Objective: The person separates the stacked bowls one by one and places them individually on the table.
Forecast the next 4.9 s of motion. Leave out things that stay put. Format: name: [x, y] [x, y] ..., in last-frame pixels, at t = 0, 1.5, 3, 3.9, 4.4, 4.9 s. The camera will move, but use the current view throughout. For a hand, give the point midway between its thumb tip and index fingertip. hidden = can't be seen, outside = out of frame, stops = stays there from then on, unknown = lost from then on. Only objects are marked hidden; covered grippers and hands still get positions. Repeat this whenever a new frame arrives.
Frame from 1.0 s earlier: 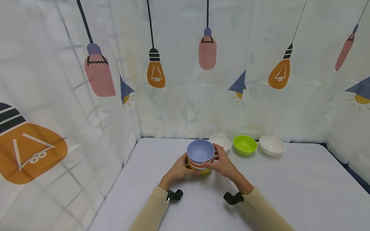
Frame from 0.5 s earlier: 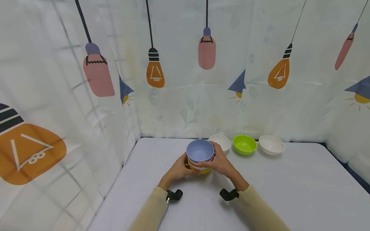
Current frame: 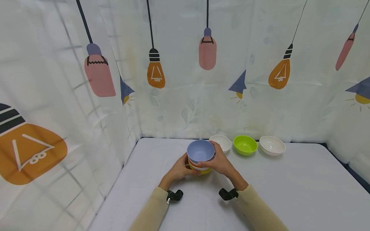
blue bowl: [201, 152] [206, 148] [233, 149] [254, 158] [264, 160] [273, 162]
right hand: [198, 152] [203, 148] [231, 151] [253, 160] [263, 163] [274, 165]

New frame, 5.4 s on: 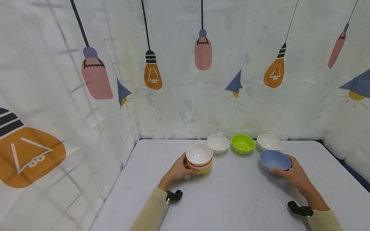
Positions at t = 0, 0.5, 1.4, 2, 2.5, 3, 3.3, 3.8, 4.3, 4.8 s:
blue bowl: [275, 161] [280, 162] [283, 163] stops

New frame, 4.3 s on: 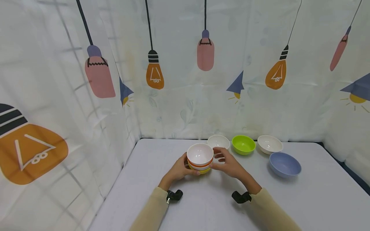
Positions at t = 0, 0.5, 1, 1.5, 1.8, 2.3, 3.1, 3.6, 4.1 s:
white bowl: [200, 155] [200, 155] [200, 154] [200, 154] [200, 154] [200, 154] [203, 151] [209, 149] [217, 150]
right hand: [205, 157] [201, 156] [199, 155] [198, 155] [197, 155] [197, 155] [201, 152] [206, 151] [214, 151]

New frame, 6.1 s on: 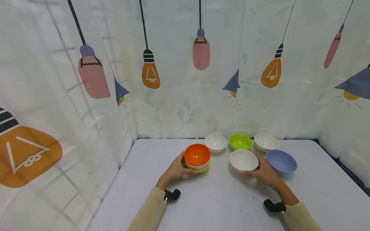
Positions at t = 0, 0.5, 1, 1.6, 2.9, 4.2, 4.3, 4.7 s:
right hand: [243, 162] [244, 163] [245, 164] [245, 164] [242, 160] [203, 157] [202, 157] [198, 157]

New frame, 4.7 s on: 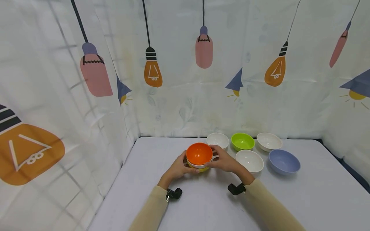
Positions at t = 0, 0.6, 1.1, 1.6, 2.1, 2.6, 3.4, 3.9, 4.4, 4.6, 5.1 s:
orange bowl: [199, 154] [199, 154] [199, 154] [199, 154] [199, 154] [200, 153] [207, 148] [211, 148] [218, 148] [221, 149] [222, 152]
nested white and yellow bowls: [199, 167] [199, 168] [199, 168] [199, 168] [199, 168] [199, 167] [198, 162] [198, 160] stops
right hand: [200, 156] [195, 156] [195, 155] [195, 155] [194, 156] [196, 154] [204, 150] [208, 149] [215, 148] [218, 149] [220, 152]

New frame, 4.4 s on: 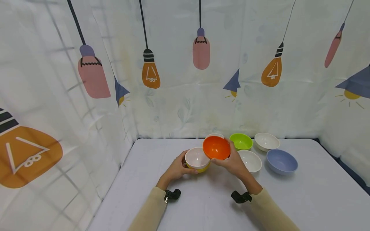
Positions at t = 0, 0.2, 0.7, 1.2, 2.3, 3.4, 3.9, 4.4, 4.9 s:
orange bowl: [216, 149] [219, 150] [220, 152] [217, 157] [215, 160] stops
right hand: [213, 149] [216, 149] [218, 153] [215, 158] [214, 163] [217, 156] [208, 153] [197, 151] [191, 154]

